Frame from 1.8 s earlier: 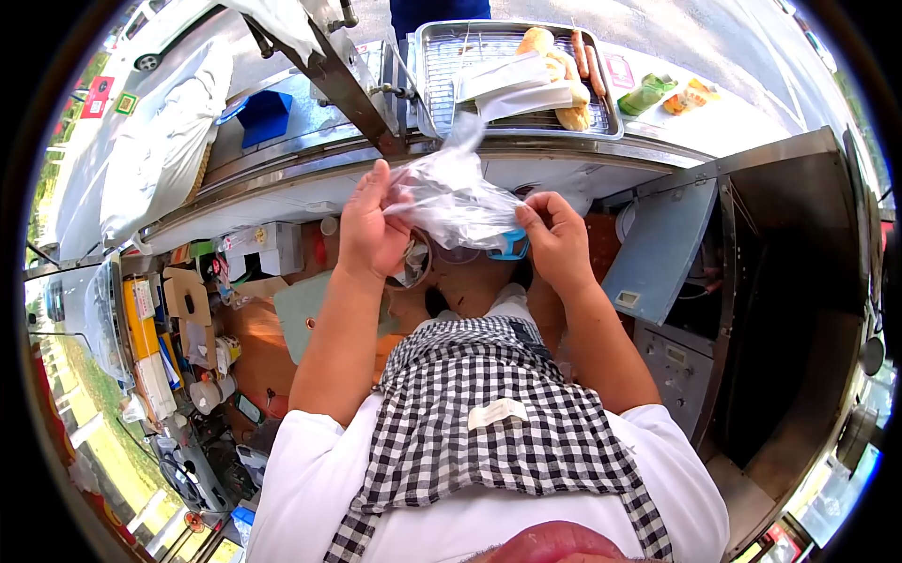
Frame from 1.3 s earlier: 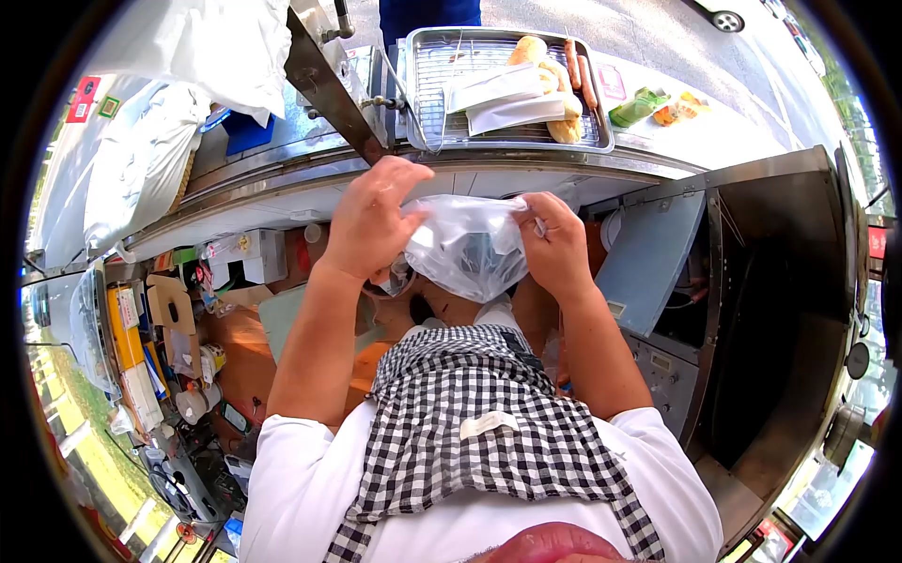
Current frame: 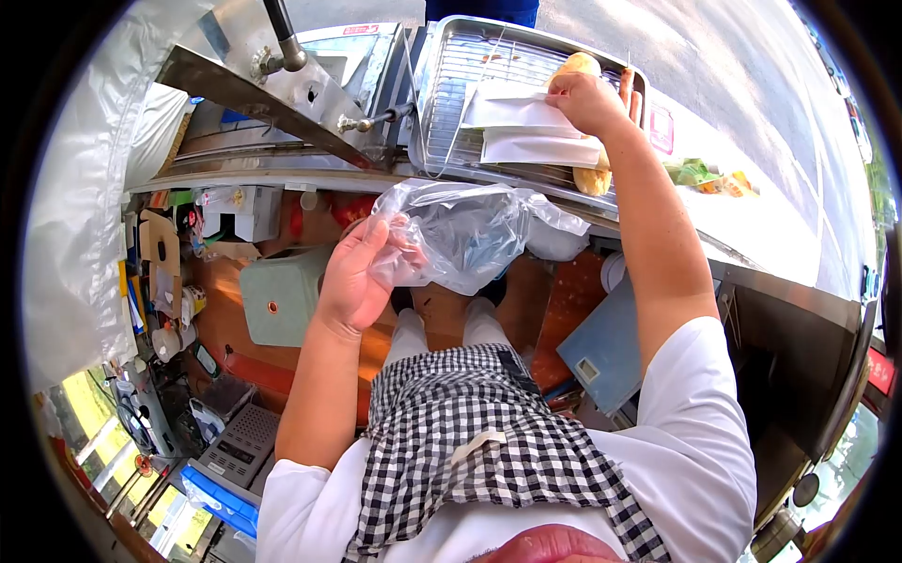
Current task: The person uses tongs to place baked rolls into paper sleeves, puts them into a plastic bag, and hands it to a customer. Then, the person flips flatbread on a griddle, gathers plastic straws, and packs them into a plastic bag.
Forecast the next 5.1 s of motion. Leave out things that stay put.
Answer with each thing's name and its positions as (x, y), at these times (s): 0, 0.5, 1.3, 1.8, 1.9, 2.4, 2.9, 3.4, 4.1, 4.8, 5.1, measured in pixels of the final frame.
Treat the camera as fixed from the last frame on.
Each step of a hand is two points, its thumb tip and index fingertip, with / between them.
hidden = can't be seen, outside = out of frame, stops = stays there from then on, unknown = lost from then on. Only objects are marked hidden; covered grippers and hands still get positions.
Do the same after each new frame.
clear plastic carrier bag: (454, 234) (459, 208) (425, 262) (429, 307) (418, 307) (424, 248) (404, 253) (400, 267) (441, 286) (470, 273) (471, 329)
baked roll in white paper sleeve: (516, 107) (568, 148) (434, 246) (418, 316) (410, 319) (415, 262) (397, 277) hidden hidden hidden hidden
baked roll in white paper sleeve: (541, 149) (541, 149) (541, 149) (541, 149) (535, 143) (540, 131) (473, 315) (422, 277) (435, 288) (475, 269) hidden
left hand: (378, 223)/(402, 221) (396, 199)/(413, 198) (439, 336)/(447, 329) (390, 305)/(412, 302) (392, 306)/(414, 303) (373, 264)/(390, 259) (379, 265)/(390, 260) (401, 313)/(407, 299) (416, 315)/(432, 306) (378, 283)/(385, 243) (520, 319)/(514, 215)
right hand: (552, 99)/(555, 98) (612, 155)/(613, 153) (455, 246)/(454, 252) (545, 193)/(548, 181) (570, 151)/(576, 123) (578, 141)/(581, 137) (487, 311)/(485, 309) (446, 265)/(444, 267) (497, 272)/(527, 244) (572, 284)/(562, 251) (507, 290)/(503, 228)

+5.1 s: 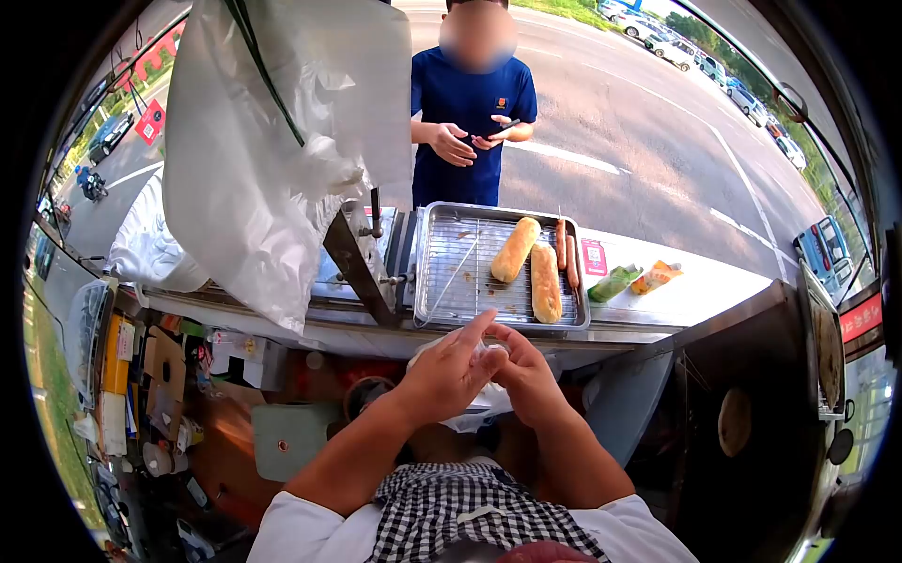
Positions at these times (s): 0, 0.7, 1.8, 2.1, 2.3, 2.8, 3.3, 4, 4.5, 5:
clear plastic carrier bag: (472, 401) (461, 196) (311, 136) (311, 136) hidden hidden hidden hidden hidden hidden
left hand: (498, 359)/(486, 310) (360, 459)/(351, 450) (339, 485)/(338, 489) (319, 475)/(318, 479) (310, 482)/(310, 486) (352, 536)/(358, 539) (345, 500)/(347, 500) (345, 282)/(335, 256) (339, 275)/(341, 248) (326, 232)/(322, 209)
right hand: (489, 349)/(482, 327) (484, 114)/(481, 113) (495, 198)/(489, 185) (498, 300)/(498, 294) (490, 331)/(493, 323) (454, 378)/(451, 370) (467, 418)/(468, 417) (479, 466)/(481, 468) (480, 493)/(479, 495) (493, 483)/(493, 484)

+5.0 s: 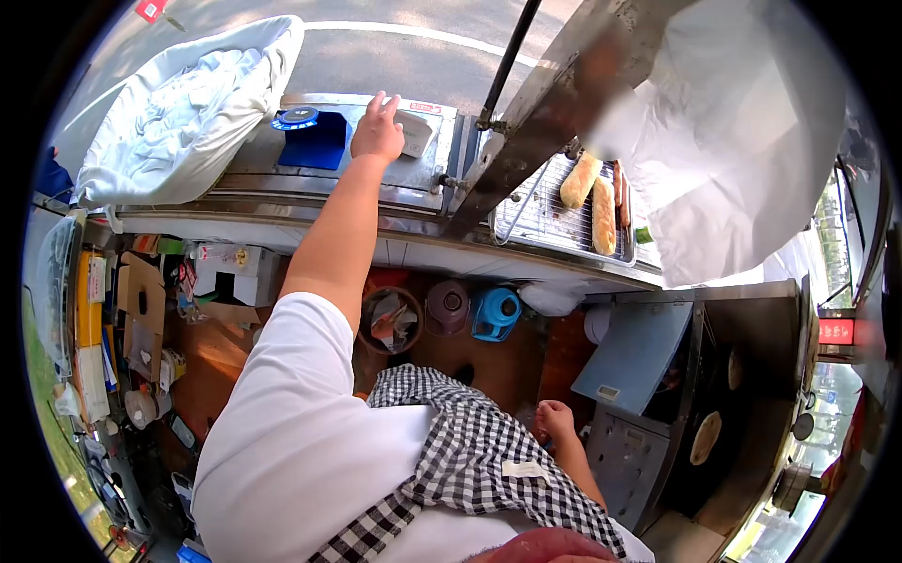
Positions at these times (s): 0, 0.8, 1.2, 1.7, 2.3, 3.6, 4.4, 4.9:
round flatbread: hidden (694, 443) (694, 443) (694, 443) (694, 443) (702, 434) (709, 477) (709, 477)
left hand: (398, 126)/(395, 99) (385, 121)/(385, 112) (382, 124)/(385, 117) (402, 207)/(395, 186) (416, 339)/(413, 324) (434, 391)/(427, 387) (445, 395)/(439, 394) (445, 398)/(439, 394)
right hand: (540, 403)/(537, 404) (526, 437)/(523, 444) (528, 445)/(525, 452) (524, 440)/(521, 446) (517, 467)/(513, 465) (709, 466)/(709, 461) (709, 471)/(711, 469) (655, 449)/(654, 448)

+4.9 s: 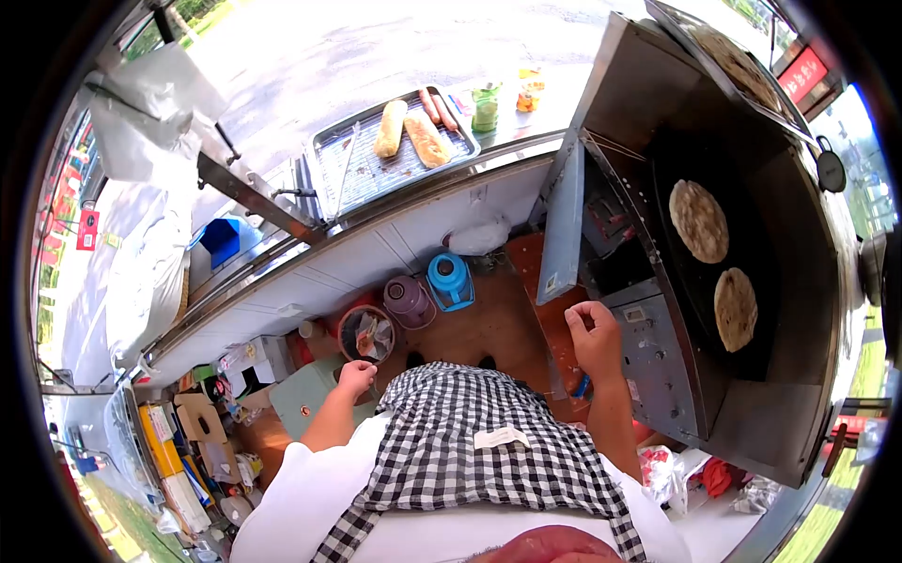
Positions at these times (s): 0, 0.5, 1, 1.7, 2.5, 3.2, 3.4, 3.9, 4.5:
round flatbread: (698, 221) (698, 221) (698, 221) (698, 221) (698, 221) (698, 221) (698, 221) (724, 279) (719, 292)
left hand: (376, 368)/(374, 368) (343, 382)/(342, 384) (336, 376)/(336, 378) (367, 357)/(368, 360) (383, 358)/(381, 359) (413, 281)/(413, 282) (447, 262)/(446, 261) (448, 304)/(445, 306) (436, 310)/(435, 314)
right hand: (573, 313)/(576, 313) (476, 314)/(483, 310) (467, 333)/(475, 329) (544, 356)/(549, 351) (580, 353)/(582, 353) (612, 336)/(615, 335) (660, 336)/(663, 337) (747, 267)/(751, 265) (737, 266)/(740, 261)

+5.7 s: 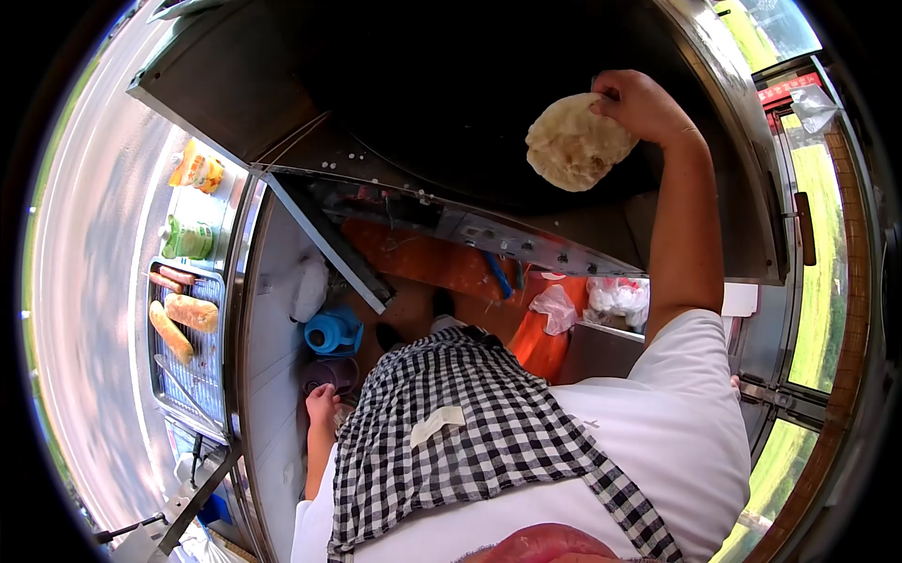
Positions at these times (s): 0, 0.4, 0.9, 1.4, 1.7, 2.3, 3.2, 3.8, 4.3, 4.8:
round flatbread: (578, 141) (592, 129) (575, 141) (575, 141) (575, 141) (575, 141) hidden hidden hidden hidden
left hand: (330, 383)/(331, 384) (329, 373)/(330, 373) (333, 374)/(333, 374) (323, 360)/(323, 359) (335, 391)/(335, 391) (338, 427)/(339, 427) (400, 482)/(405, 481) (411, 490)/(415, 489) (448, 508)/(455, 508) (513, 477)/(519, 473)
right hand: (597, 106)/(603, 97) (625, 104)/(630, 97) (621, 182)/(625, 200) (498, 261)/(507, 263) (451, 282)/(465, 285) (376, 374)/(391, 366) (327, 443)/(334, 434) (355, 476)/(360, 465) (373, 512)/(374, 501) (385, 522)/(379, 512)

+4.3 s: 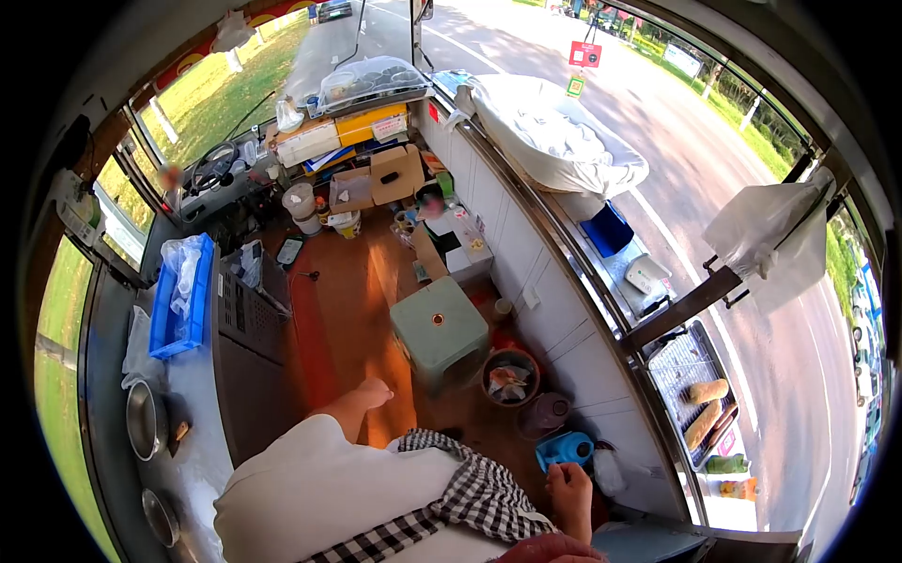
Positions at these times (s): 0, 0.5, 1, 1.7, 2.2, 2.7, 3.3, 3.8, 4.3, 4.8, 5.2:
translucent plastic sheet: (140, 352) (140, 352) (140, 352) (140, 352) (140, 352) (140, 352) (140, 352) (125, 321) (166, 286) (147, 284) (135, 324)
blue plastic crate: (182, 296) (182, 296) (182, 296) (182, 296) (182, 296) (182, 296) (182, 296) (182, 296) (182, 296) (173, 302) (147, 330)
left hand: (388, 397)/(380, 398) (358, 479)/(357, 487) (326, 437)/(327, 440) (317, 476)/(316, 477) (258, 388)/(261, 393) (220, 342)/(219, 347) (133, 346)/(117, 351) (125, 340)/(121, 344) (171, 299)/(165, 303) (152, 302)/(141, 306) (145, 324)/(134, 327)
right hand: (553, 467)/(554, 473) (527, 451)/(533, 452) (432, 420)/(443, 423) (348, 353)/(363, 355) (327, 280)/(338, 280) (305, 261)/(316, 259) (234, 259)/(243, 258) (230, 256)/(238, 254) (210, 244)/(218, 242) (183, 260)/(185, 273) (152, 284)/(152, 290)

